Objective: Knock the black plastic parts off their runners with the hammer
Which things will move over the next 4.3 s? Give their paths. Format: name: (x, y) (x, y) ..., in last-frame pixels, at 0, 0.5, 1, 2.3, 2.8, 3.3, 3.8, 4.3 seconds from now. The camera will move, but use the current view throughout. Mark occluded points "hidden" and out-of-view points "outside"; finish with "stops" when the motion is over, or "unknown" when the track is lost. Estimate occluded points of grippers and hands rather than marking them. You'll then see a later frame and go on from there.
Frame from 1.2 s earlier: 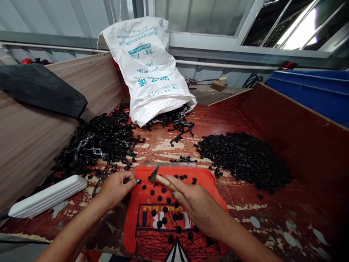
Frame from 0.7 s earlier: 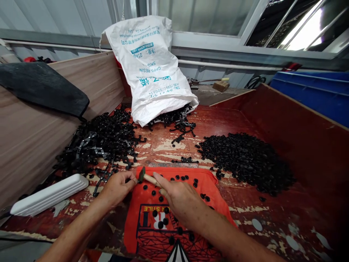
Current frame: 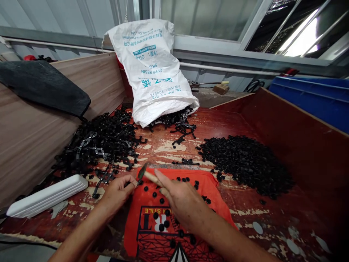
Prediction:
wooden-handled hammer: (162, 178) (168, 176) (168, 178) (156, 175) (151, 182) (150, 179) (165, 169) (155, 181)
black plastic runner with parts: (130, 183) (135, 182) (136, 182) (134, 181) (131, 183) (130, 188) (129, 195) (137, 213)

